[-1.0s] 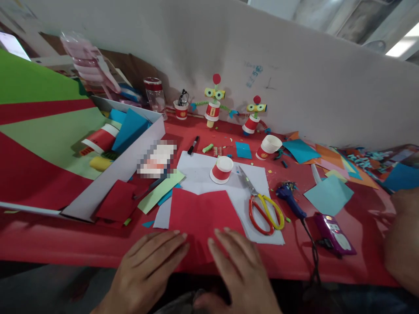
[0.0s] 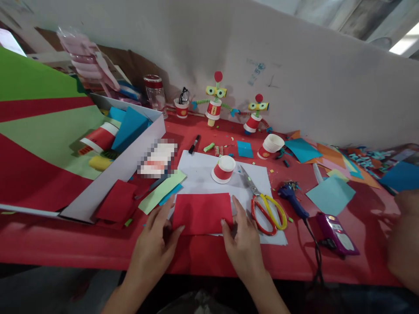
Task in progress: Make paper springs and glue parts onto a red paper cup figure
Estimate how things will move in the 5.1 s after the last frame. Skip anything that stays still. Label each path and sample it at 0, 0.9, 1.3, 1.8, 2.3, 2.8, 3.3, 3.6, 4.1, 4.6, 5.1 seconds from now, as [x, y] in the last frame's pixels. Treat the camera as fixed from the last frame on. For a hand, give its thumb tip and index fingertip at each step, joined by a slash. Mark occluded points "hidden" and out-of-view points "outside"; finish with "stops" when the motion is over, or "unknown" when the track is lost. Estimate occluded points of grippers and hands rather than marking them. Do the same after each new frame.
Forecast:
red paper sheet: [203, 215] [204, 223] [204, 217] [201, 231] [203, 246] [188, 139] [206, 155] [185, 146] [180, 145] [172, 141] [172, 142]
scissors with red and yellow handles: [258, 197] [258, 197] [258, 197] [258, 197] [258, 197] [258, 197] [258, 197] [257, 192] [278, 193] [215, 188] [215, 191]
left hand: [180, 224]/[175, 198] [183, 221]/[185, 212] [190, 211]/[192, 207] [193, 253]/[201, 231] [188, 265]/[191, 259] [197, 153]/[195, 147] [210, 162]/[209, 161] [191, 149]/[188, 146] [185, 147]/[179, 144] [178, 143]/[172, 143] [178, 143]/[172, 142]
right hand: [227, 221]/[233, 198] [193, 257]/[194, 228] [220, 239]/[219, 217] [217, 228]/[233, 195] [236, 225]/[237, 213] [242, 175]/[235, 187] [219, 175]/[217, 181] [250, 195]/[251, 188] [271, 207]/[273, 187] [230, 185]/[208, 190] [213, 197]/[201, 196]

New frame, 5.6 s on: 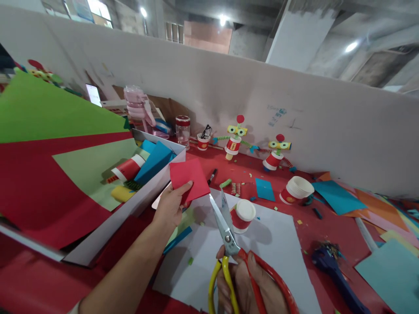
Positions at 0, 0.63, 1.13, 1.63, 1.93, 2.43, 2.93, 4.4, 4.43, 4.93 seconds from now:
red paper sheet: [189, 180] [190, 179] [190, 179] [196, 181] [204, 184] [210, 188] [207, 188] [215, 201] [214, 201] [210, 205]
scissors with red and yellow handles: [231, 246] [231, 246] [231, 248] [230, 245] [233, 238] [234, 237] [235, 238] [242, 235] [242, 235] [239, 237]
left hand: [195, 183]/[190, 179] [196, 182]/[190, 180] [196, 183]/[191, 179] [201, 185]/[197, 179] [210, 190]/[206, 184] [215, 193]/[210, 184] [214, 192]/[210, 187] [218, 204]/[218, 200] [217, 204]/[217, 200] [211, 191]/[211, 192]
right hand: [252, 249]/[217, 256] [252, 249]/[220, 254] [253, 250]/[217, 252] [235, 269]/[217, 257] [253, 243]/[218, 243] [262, 242]/[222, 242] [263, 243]/[224, 245] [269, 239]/[230, 244] [269, 239]/[231, 244] [258, 241]/[221, 250]

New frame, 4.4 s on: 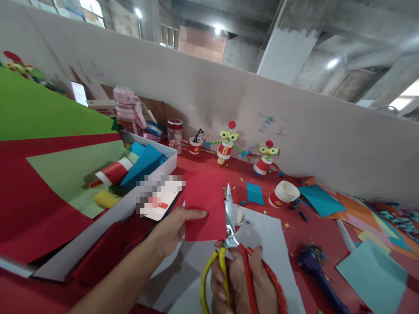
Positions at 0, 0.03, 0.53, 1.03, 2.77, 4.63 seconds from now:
red paper sheet: [205, 206] [204, 206] [200, 211] [194, 213] [178, 195] [209, 289]
scissors with red and yellow handles: [231, 240] [231, 240] [229, 242] [223, 244] hidden [273, 244]
left hand: [208, 210]/[208, 205] [207, 209]/[207, 205] [201, 196]/[201, 197] [194, 190]/[194, 196] [178, 187]/[175, 184] [204, 179]/[208, 179]
right hand: [257, 243]/[219, 250] [257, 243]/[220, 250] [247, 246]/[210, 256] [244, 252]/[202, 285] unknown

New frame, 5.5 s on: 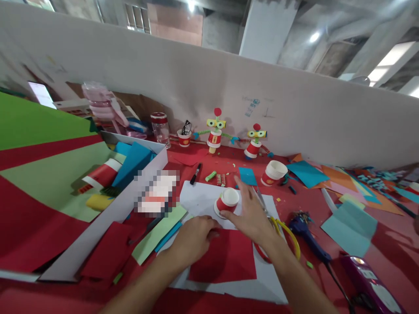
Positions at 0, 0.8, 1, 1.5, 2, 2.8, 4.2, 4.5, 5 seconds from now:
red paper sheet: [223, 256] [210, 248] [209, 247] [209, 245] [210, 245] [215, 239] [219, 247] [217, 249] [218, 253]
left hand: [214, 232]/[223, 233] [206, 221]/[217, 222] [200, 223]/[215, 221] [201, 215]/[206, 216] [201, 223]/[209, 219] unknown
right hand: [227, 210]/[235, 180] [219, 242]/[214, 238] [217, 249]/[211, 240] [216, 248]/[211, 238] [214, 261]/[211, 240] [225, 260]/[216, 251] [228, 274]/[223, 266] [229, 278]/[224, 262] [247, 273]/[238, 259]

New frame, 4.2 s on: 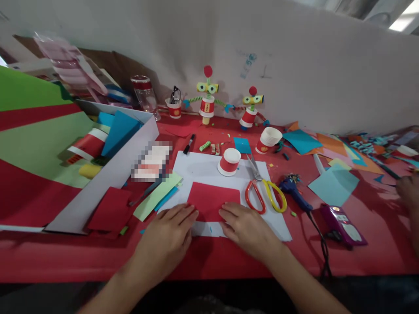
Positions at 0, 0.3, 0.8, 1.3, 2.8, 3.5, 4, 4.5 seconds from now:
red paper sheet: [213, 202] [212, 204] [213, 207] [212, 212] [209, 209] [208, 205] [209, 209] [210, 204]
left hand: [185, 225]/[198, 212] [186, 225]/[199, 222] [200, 191]/[199, 187] [180, 226]/[196, 222] [197, 231]/[198, 215] [193, 212]/[195, 203] [200, 229]/[210, 225] [200, 222]/[207, 219]
right hand: [222, 222]/[218, 217] [223, 225]/[218, 214] [238, 219]/[230, 210] [233, 223]/[220, 217] [232, 224]/[224, 220] [232, 213]/[229, 207] [220, 227]/[209, 225] [218, 222]/[209, 217]

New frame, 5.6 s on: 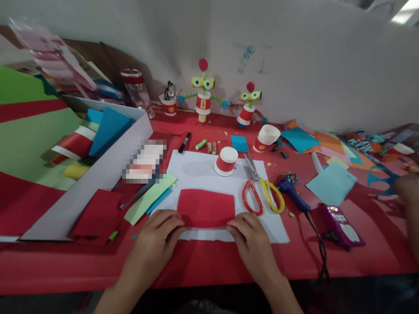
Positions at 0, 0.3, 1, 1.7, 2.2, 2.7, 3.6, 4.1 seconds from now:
red paper sheet: [206, 208] [206, 211] [205, 214] [203, 206] [204, 210] [163, 193] [183, 192] [171, 197]
left hand: [181, 224]/[185, 227] [176, 226]/[182, 228] [173, 226]/[181, 231] [172, 221]/[182, 223] [171, 225]/[182, 229] [143, 236]/[157, 228] [143, 210]/[146, 196] [135, 204]/[141, 194]
right hand: [230, 226]/[226, 228] [234, 228]/[228, 230] [226, 169]/[241, 143] [220, 167]/[228, 146] [224, 162]/[240, 142] [180, 220]/[169, 208] [206, 195]/[194, 196] [192, 202]/[181, 201]

